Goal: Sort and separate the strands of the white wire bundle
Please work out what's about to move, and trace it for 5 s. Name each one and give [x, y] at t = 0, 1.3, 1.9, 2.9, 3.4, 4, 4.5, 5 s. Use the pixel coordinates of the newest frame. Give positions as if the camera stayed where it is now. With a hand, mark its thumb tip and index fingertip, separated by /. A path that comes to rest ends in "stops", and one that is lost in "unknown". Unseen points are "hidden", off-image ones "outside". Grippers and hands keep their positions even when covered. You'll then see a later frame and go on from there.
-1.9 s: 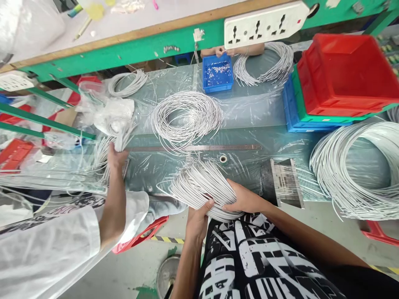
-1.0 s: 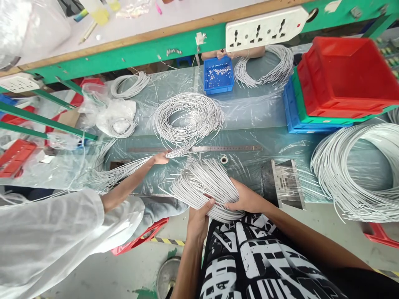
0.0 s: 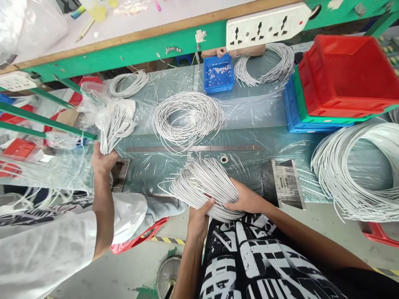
right hand: [224, 205]/[218, 181] [222, 207]/[224, 194] [221, 206]/[221, 190] [221, 206]/[222, 191] [223, 206]/[223, 191] [222, 207]/[226, 194] stops

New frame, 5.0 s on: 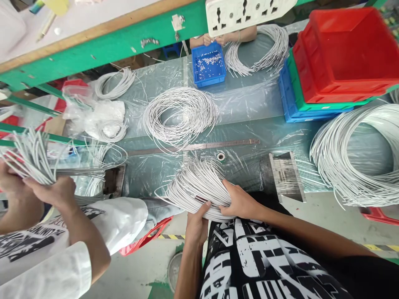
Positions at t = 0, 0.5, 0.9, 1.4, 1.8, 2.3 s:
left hand: [210, 200]/[202, 190] [211, 201]/[206, 200] [211, 202]/[206, 198] [210, 201]/[206, 197] [210, 202]/[207, 201] [210, 201]/[204, 197]
right hand: [221, 207]/[224, 195] [222, 202]/[225, 190] [219, 207]/[216, 184] [221, 203]/[218, 185] [221, 200]/[222, 186] [218, 210]/[214, 187]

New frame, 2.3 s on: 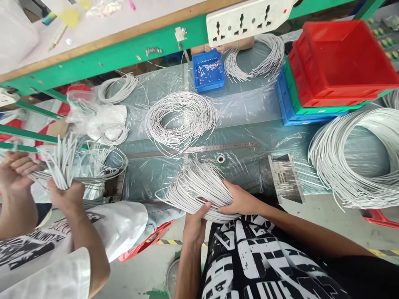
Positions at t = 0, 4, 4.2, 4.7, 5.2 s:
white wire bundle: [199, 189] [173, 169] [148, 194] [183, 203] [203, 200]
left hand: [210, 202]/[205, 198] [115, 237]/[149, 200] [150, 205]/[172, 188] [198, 204]/[203, 197] [224, 207]/[219, 196]
right hand: [218, 210]/[214, 188] [130, 204]/[137, 191] [169, 210]/[168, 191] [211, 220]/[212, 219] [231, 207]/[235, 215]

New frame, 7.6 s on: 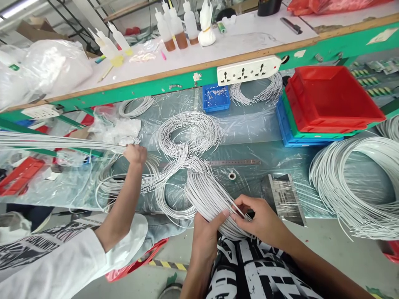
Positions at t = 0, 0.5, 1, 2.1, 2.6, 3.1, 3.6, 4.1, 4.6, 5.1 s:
left hand: [228, 209]/[222, 201] [226, 207]/[218, 193] [226, 207]/[220, 199] [226, 208]/[221, 200] [224, 209]/[217, 196] [225, 209]/[218, 195] [226, 210]/[220, 200] [226, 211]/[219, 205] [227, 211]/[221, 201] [225, 210]/[219, 199]

